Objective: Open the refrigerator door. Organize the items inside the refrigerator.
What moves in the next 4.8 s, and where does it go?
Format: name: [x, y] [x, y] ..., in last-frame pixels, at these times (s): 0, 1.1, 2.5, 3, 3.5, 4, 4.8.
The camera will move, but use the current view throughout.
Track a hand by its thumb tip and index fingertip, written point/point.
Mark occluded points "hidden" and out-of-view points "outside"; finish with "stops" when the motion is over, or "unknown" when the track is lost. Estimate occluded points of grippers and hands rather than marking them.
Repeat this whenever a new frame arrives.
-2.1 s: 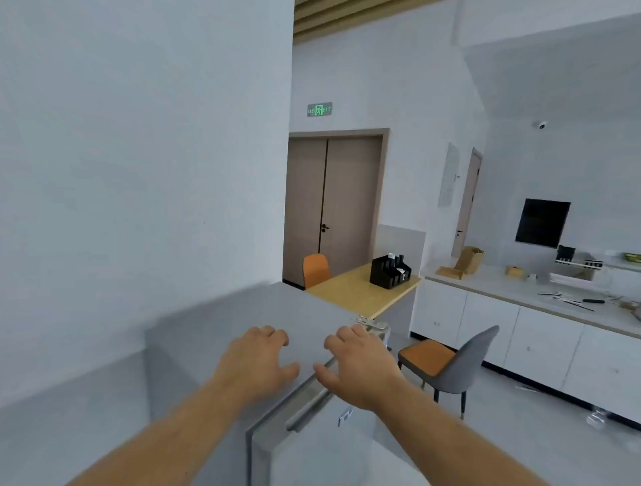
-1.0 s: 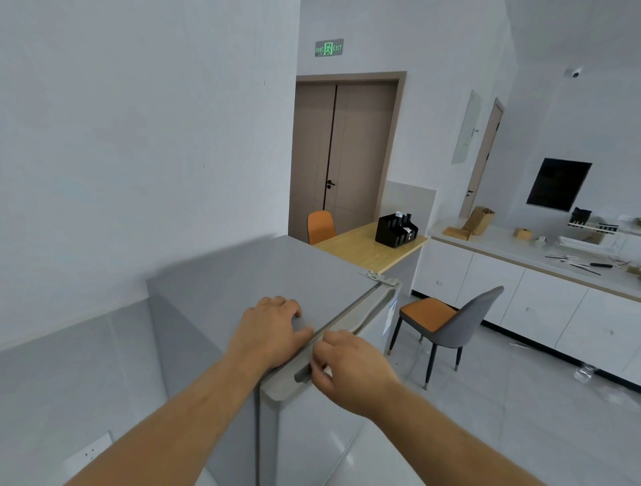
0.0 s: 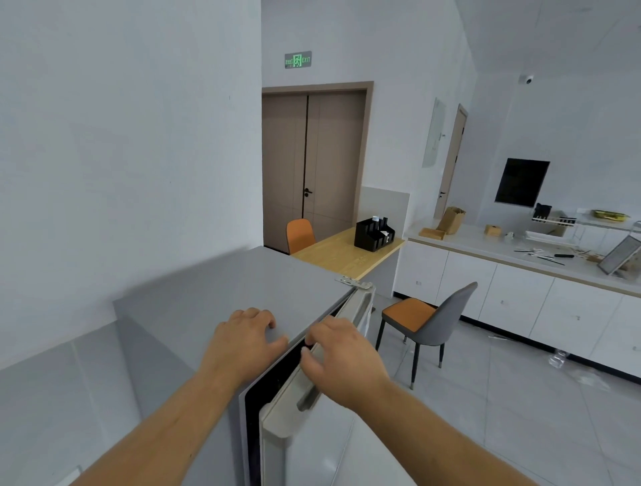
gray mini refrigerator door: [319, 426] [380, 410] [431, 409] [423, 406] [429, 383] stops
left hand: [284, 333]/[271, 324] [287, 336]/[284, 330] [288, 337]/[288, 329] [320, 380]/[320, 360] [333, 431]/[320, 404] [303, 417]/[281, 394] [293, 419]/[275, 405]
right hand: [303, 346]/[308, 346] [393, 377]/[399, 357] [474, 361]/[498, 360] [484, 377]/[484, 348] [400, 411]/[394, 400] [316, 397]/[321, 408] [295, 398]/[297, 408]

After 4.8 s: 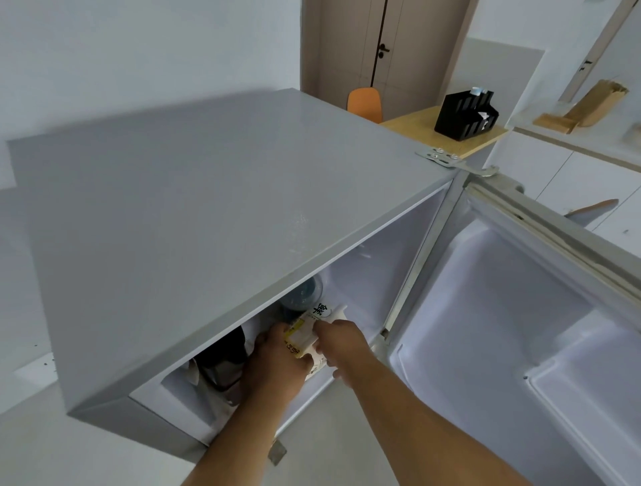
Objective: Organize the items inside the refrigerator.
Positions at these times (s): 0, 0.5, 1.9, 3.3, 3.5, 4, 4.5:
white paper bag with yellow label: [314, 338] [330, 343] [337, 287] stops
clear plastic cup: [301, 294] [301, 294] [301, 294] [314, 342] [312, 350] [312, 350] [305, 349]
left hand: [310, 356]/[289, 329] [342, 369]/[316, 346] [363, 310]/[337, 295] [300, 355]/[293, 348] [301, 364]/[296, 355] [309, 359]/[294, 349] [304, 369]/[272, 346]
right hand: [317, 328]/[317, 342] [340, 315]/[342, 335] [347, 286]/[348, 284] [337, 338]/[335, 330] [336, 348]/[331, 341] [329, 354]/[330, 340] [321, 359]/[310, 350]

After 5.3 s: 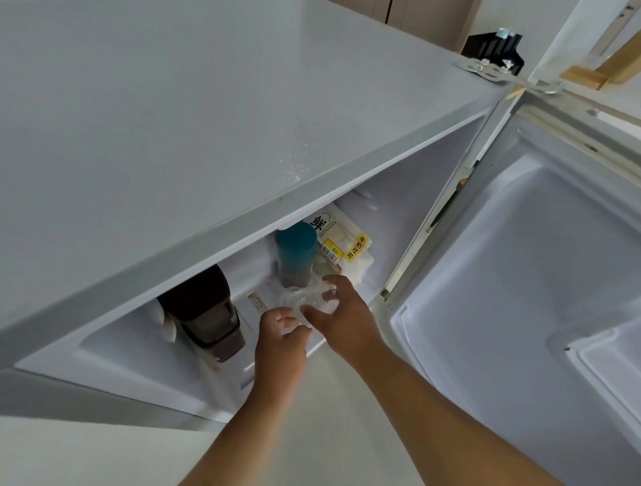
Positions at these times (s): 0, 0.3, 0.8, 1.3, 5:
dark brown lidded container: [200, 304] [200, 304] [200, 304] [198, 300] [263, 281]
dark brown lidded container: [222, 341] [222, 341] [222, 341] [222, 341] [231, 308]
left hand: [306, 328]/[294, 312] [293, 311]/[289, 302] [302, 304]/[304, 300] [237, 316]/[264, 323] [259, 324]/[227, 316]
right hand: [303, 304]/[323, 277] [295, 308]/[308, 264] [306, 303]/[317, 265] [263, 275]/[265, 282] [273, 304]/[267, 278]

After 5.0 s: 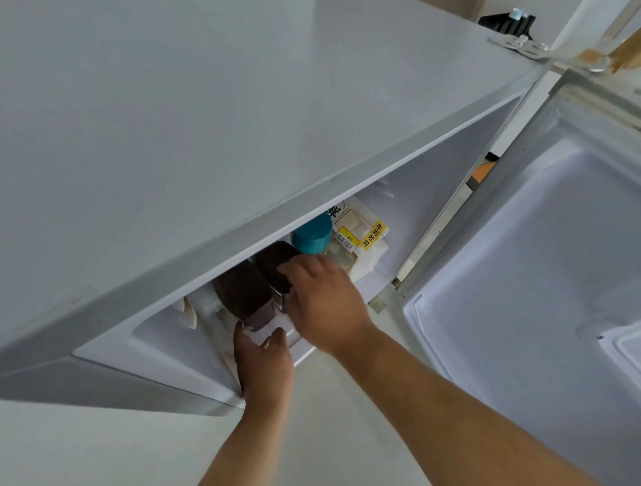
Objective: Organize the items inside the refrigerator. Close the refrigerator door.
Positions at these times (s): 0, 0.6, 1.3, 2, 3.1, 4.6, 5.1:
clear plastic cup: hidden [320, 300] [335, 274] [393, 370] outside [126, 478] outside
clear plastic cup: hidden [333, 286] [377, 314] [410, 360] outside [182, 474] [183, 480]
dark brown lidded container: [277, 269] [284, 280] stops
left hand: [276, 312]/[242, 303] [336, 328]/[322, 301] [333, 307]/[331, 279] [377, 385]/[366, 321] outside outside/[160, 427] outside/[156, 411]
right hand: [291, 291]/[284, 265] [333, 297]/[342, 264] [372, 324]/[384, 288] [416, 379]/[426, 332] outside outside/[177, 455] outside/[186, 446]

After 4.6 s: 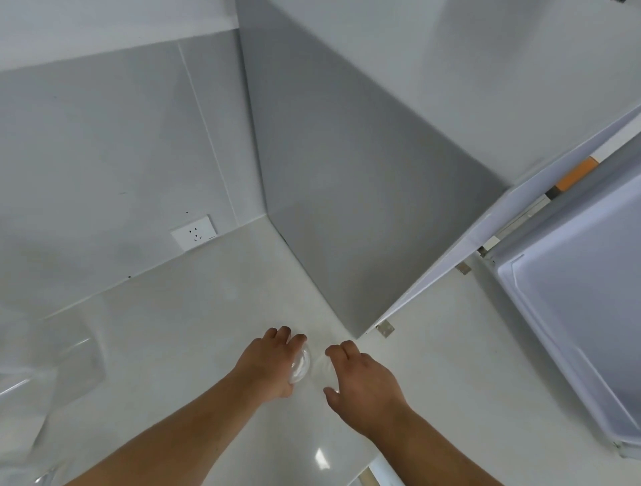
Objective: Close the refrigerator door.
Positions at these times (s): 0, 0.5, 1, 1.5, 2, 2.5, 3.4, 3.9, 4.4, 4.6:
gray mini refrigerator door: [586, 311] [586, 311] [586, 311] [586, 311] [586, 311] [586, 311] outside outside outside outside
clear plastic cup: [297, 362] [296, 363] [307, 377] [323, 397] hidden hidden hidden hidden hidden hidden
clear plastic cup: [324, 372] [330, 374] [343, 394] [343, 394] hidden hidden hidden hidden hidden hidden
left hand: [287, 384]/[300, 338] [295, 381]/[300, 324] [368, 366]/[352, 319] [520, 375]/[481, 318] outside outside outside/[635, 73] outside/[637, 71] outside/[640, 70] outside/[637, 70]
right hand: [327, 387]/[329, 353] [331, 384]/[339, 346] [403, 379]/[410, 335] [550, 382]/[546, 330] outside outside outside outside outside outside

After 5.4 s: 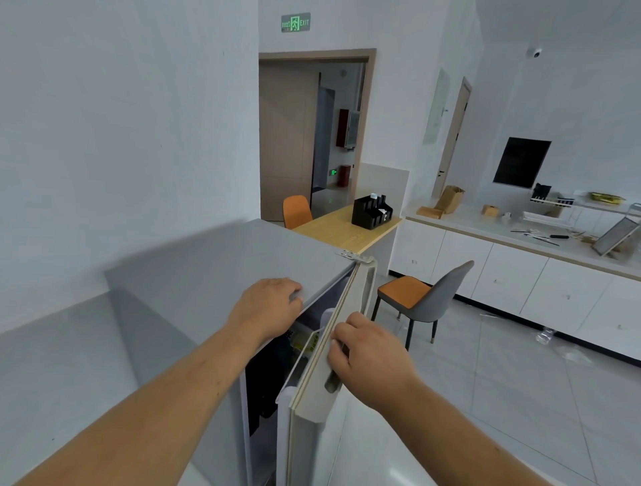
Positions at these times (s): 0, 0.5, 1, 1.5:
gray mini refrigerator door: [322, 401] [309, 396] [300, 397] [300, 394]
right hand: [330, 337]/[334, 350] [306, 327]/[311, 337] [295, 322]/[299, 328] [303, 320]/[311, 310]

